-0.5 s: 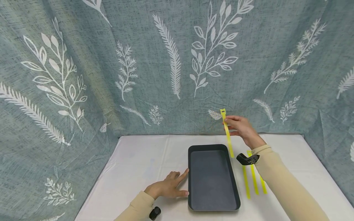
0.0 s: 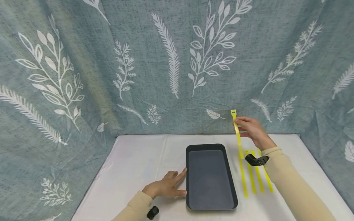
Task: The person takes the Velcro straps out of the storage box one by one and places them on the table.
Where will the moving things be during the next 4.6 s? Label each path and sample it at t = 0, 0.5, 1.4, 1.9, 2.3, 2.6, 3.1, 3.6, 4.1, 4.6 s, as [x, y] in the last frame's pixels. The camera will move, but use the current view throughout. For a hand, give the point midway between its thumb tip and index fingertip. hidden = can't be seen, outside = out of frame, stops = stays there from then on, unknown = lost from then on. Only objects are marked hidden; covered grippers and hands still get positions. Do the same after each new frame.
yellow Velcro strap: [238, 135] [257, 138] [272, 150] [275, 160] [274, 166] [273, 168] [273, 169] stops
right hand: [225, 119] [242, 121] [258, 132] [260, 143] [259, 148] [259, 150] [259, 154] [259, 155] [261, 156] [267, 155]

